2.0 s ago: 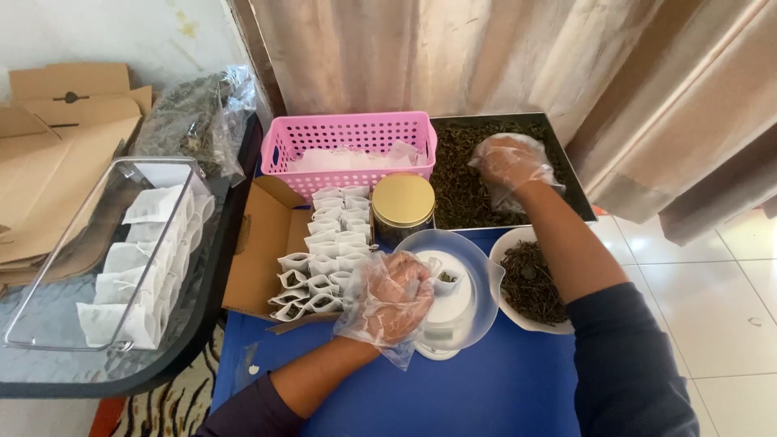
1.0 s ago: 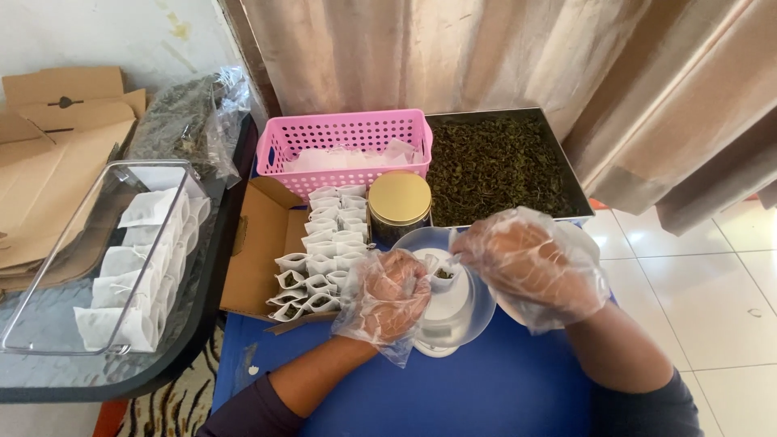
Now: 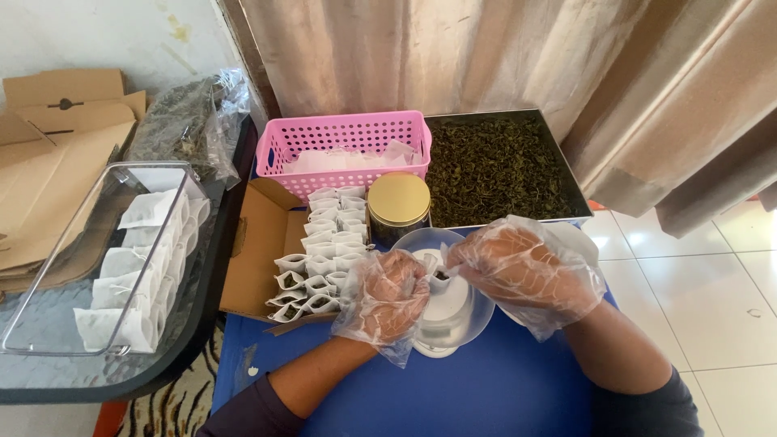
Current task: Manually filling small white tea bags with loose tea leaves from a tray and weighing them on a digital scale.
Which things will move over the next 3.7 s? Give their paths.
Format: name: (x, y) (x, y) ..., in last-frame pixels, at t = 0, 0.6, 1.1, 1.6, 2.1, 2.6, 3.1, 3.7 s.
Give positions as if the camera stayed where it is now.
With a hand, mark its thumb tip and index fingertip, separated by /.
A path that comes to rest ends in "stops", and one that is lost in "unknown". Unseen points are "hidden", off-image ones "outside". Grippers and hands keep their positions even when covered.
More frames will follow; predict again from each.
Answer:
right hand: (511, 247)/(496, 255) (481, 252)/(459, 254) (485, 249)/(449, 252) (491, 266)/(474, 246) (519, 186)/(516, 188) (462, 157)/(469, 169) (458, 173)/(465, 174) (453, 260)/(461, 272)

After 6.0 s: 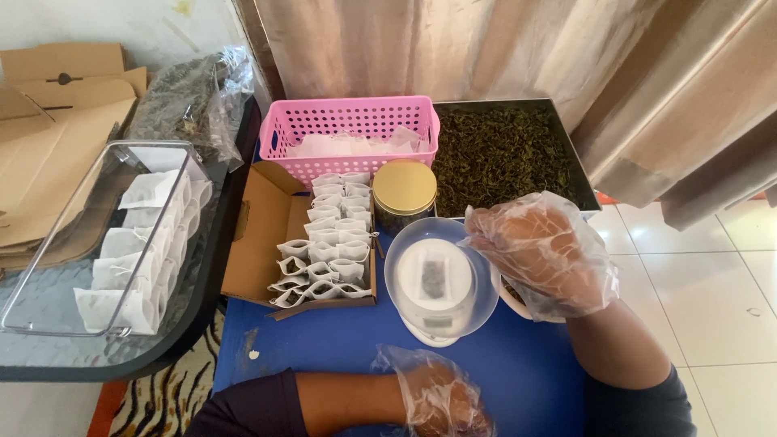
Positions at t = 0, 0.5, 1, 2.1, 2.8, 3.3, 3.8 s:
small white tea bag: (433, 273) (433, 273) (433, 273) (433, 273) (432, 268) (374, 230) (311, 225)
right hand: (513, 224)/(494, 225) (475, 303)/(455, 298) (483, 258)/(475, 229) (493, 224)/(458, 226) (436, 241)/(451, 250) (362, 235)/(391, 224) (299, 177)/(292, 177)

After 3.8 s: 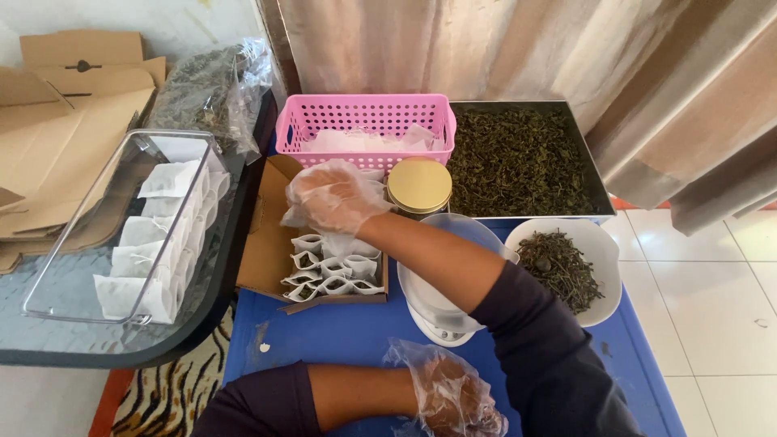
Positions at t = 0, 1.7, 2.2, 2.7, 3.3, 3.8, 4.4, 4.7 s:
small white tea bag: hidden hidden hidden hidden (405, 139) (417, 195) (412, 234) (429, 255)
left hand: (473, 429)/(472, 427) (475, 427)/(481, 421) (473, 419)/(476, 418) (472, 413)/(464, 417) (478, 430)/(479, 430) (478, 425)/(471, 426) (504, 423)/(482, 424) (485, 376)/(508, 351)
right hand: (315, 173)/(310, 173) (437, 141)/(441, 143) (403, 155)/(400, 155) (408, 149)/(411, 153) (416, 135)/(405, 137) (451, 158)/(431, 169) (457, 214)/(438, 218) (441, 245)/(430, 252)

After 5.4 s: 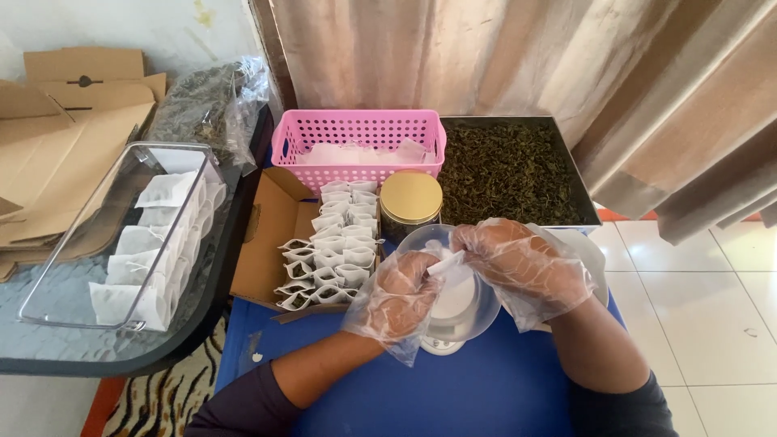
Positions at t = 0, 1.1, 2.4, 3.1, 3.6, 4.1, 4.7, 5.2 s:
left hand: (434, 274)/(439, 262) (423, 266)/(420, 269) (429, 266)/(431, 256) (434, 264)/(429, 256) (431, 263)/(430, 260) (417, 270)/(416, 277) (431, 269)/(425, 274) (438, 268)/(425, 276)
right hand: (464, 284)/(465, 254) (458, 266)/(452, 243) (474, 267)/(471, 246) (483, 279)/(487, 258) (463, 320)/(445, 281) (541, 184)/(536, 182) (498, 193)/(507, 174) (494, 167)/(488, 161)

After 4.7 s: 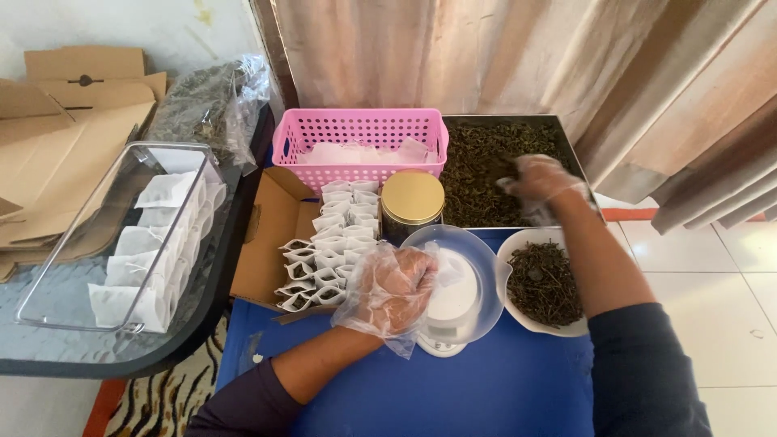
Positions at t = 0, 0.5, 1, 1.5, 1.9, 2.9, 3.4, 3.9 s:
left hand: (434, 271)/(428, 275) (441, 270)/(427, 278) (432, 264)/(420, 283) (433, 270)/(428, 276) (428, 256)/(427, 278) (438, 277)/(435, 275) (440, 270)/(425, 281) (435, 267)/(432, 269)
right hand: (502, 193)/(510, 173) (497, 167)/(491, 160) (494, 172)/(494, 170) (496, 195)/(488, 195) (463, 256)/(477, 269) (447, 272)/(446, 271) (513, 251)/(482, 233) (463, 185)/(473, 182)

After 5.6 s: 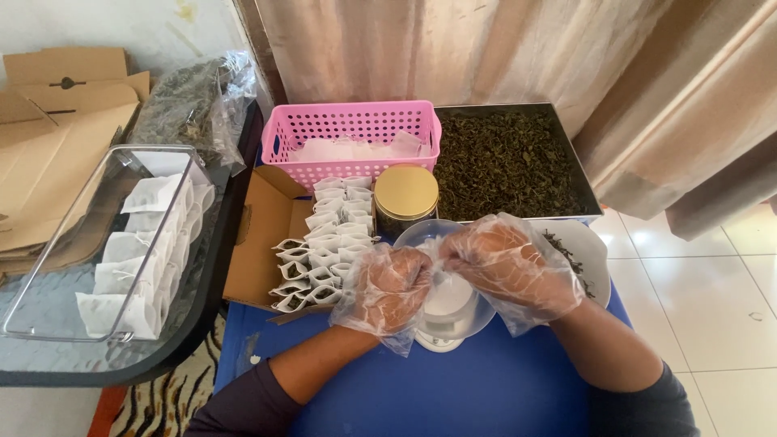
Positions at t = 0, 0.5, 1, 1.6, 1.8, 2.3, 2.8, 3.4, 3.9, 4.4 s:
left hand: (424, 270)/(426, 277) (432, 266)/(419, 272) (430, 268)/(425, 267) (430, 269)/(426, 254) (435, 275)/(428, 274) (428, 264)/(424, 265) stops
right hand: (452, 261)/(446, 266) (519, 257)/(508, 294) (520, 215)/(510, 203) (465, 249)/(447, 247) (454, 244)/(440, 243) (460, 229)/(457, 234) (500, 157)/(503, 162) (454, 159)/(462, 163) (482, 168)/(474, 169) (448, 252)/(446, 264)

